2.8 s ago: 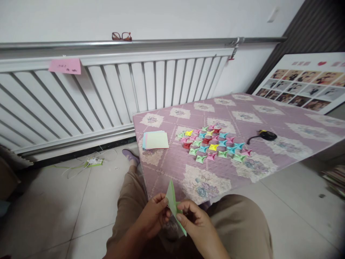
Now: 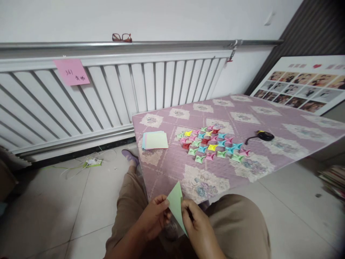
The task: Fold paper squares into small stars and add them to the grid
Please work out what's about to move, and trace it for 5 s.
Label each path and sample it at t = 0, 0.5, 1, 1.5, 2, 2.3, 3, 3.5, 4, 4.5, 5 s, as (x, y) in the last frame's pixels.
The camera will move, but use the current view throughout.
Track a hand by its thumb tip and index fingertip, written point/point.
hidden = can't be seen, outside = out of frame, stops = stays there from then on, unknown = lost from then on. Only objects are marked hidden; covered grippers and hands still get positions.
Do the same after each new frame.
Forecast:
light green folded paper square: (176, 205) (174, 209) (175, 207) (180, 183) (184, 181) (187, 181) (190, 179) (192, 172) stops
left hand: (170, 200)/(168, 204) (169, 201)/(167, 203) (171, 197)/(171, 200) (177, 182)/(177, 179) (178, 172)/(189, 166) (180, 175)/(193, 174) (186, 176)/(188, 177) (186, 175)/(183, 169) (188, 180)/(190, 174) (189, 180)/(189, 178) (191, 178)/(189, 175)
right hand: (183, 208)/(180, 212) (184, 218)/(171, 216) (179, 209)/(171, 206) (185, 184)/(181, 185) (189, 184)/(187, 185) (190, 185)/(188, 186) (195, 182)/(189, 182) (192, 178)/(186, 173) (189, 179)/(187, 180) (189, 180)/(183, 176) (192, 180)/(184, 172)

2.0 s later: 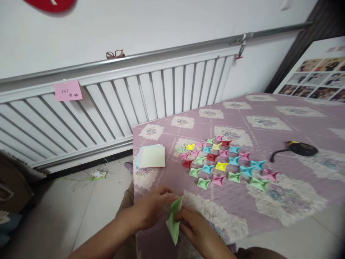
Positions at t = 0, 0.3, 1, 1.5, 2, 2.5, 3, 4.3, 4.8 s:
light green folded paper square: (174, 219) (176, 222) (179, 221) (184, 207) (182, 206) (182, 208) (183, 210) (189, 209) (189, 210)
left hand: (164, 207)/(180, 200) (168, 212)/(183, 214) (172, 216)/(175, 219) (175, 213)/(174, 201) (179, 221)/(183, 209) (179, 220)/(182, 214) (181, 220)/(182, 212) (184, 223)/(184, 219) (183, 219)/(181, 221)
right hand: (180, 225)/(177, 227) (182, 227)/(179, 229) (185, 227)/(179, 224) (183, 218)/(178, 208) (183, 217)/(180, 217) (182, 218)/(175, 211) (184, 220)/(175, 207) (186, 219)/(183, 222) (185, 222)/(181, 224)

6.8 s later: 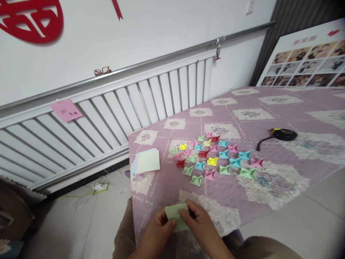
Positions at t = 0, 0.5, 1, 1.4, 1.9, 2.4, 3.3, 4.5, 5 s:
left hand: (177, 220)/(179, 212) (174, 212)/(177, 214) (173, 210)/(175, 215) (172, 210)/(173, 217) (172, 212)/(172, 220) (170, 212)/(166, 213) (170, 212)/(170, 213) (170, 211)/(170, 214) (171, 211)/(166, 207)

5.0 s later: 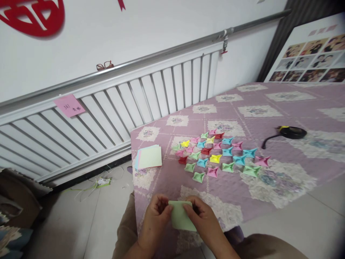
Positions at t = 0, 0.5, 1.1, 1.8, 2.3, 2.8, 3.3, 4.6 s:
light green folded paper square: (182, 215) (182, 217) (182, 221) (174, 203) (175, 206) (173, 206) (174, 205) (176, 205)
left hand: (173, 205)/(168, 201) (176, 209)/(173, 209) (177, 221)/(177, 223) (172, 205)/(172, 208) (178, 211)/(179, 207) (174, 210)/(175, 206) (175, 210)/(177, 206) (177, 208)/(179, 204)
right hand: (183, 203)/(183, 208) (184, 202)/(185, 211) (181, 206)/(179, 196) (182, 205)/(186, 211) (184, 205)/(189, 212) (182, 207)/(183, 214) (183, 207)/(185, 214) (186, 203)/(187, 206)

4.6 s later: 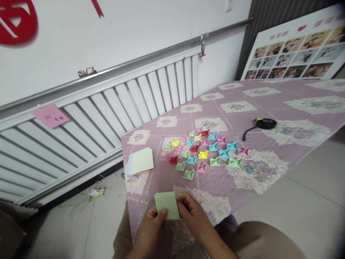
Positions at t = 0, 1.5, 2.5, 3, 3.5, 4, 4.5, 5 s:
light green folded paper square: (167, 206) (171, 221) (170, 222) (170, 221) (170, 220) (171, 221) (169, 220) (170, 225)
left hand: (168, 209)/(170, 204) (170, 208)/(169, 205) (166, 207)/(167, 209) (165, 205)/(164, 208) (164, 205)/(164, 207) (169, 206)/(168, 209) (166, 205)/(166, 208) (168, 206)/(171, 211)
right hand: (177, 202)/(178, 205) (172, 208)/(176, 216) (172, 210)/(175, 215) (173, 208)/(175, 211) (173, 207)/(175, 212) (173, 208)/(175, 213) (173, 206)/(177, 214) (171, 210)/(175, 216)

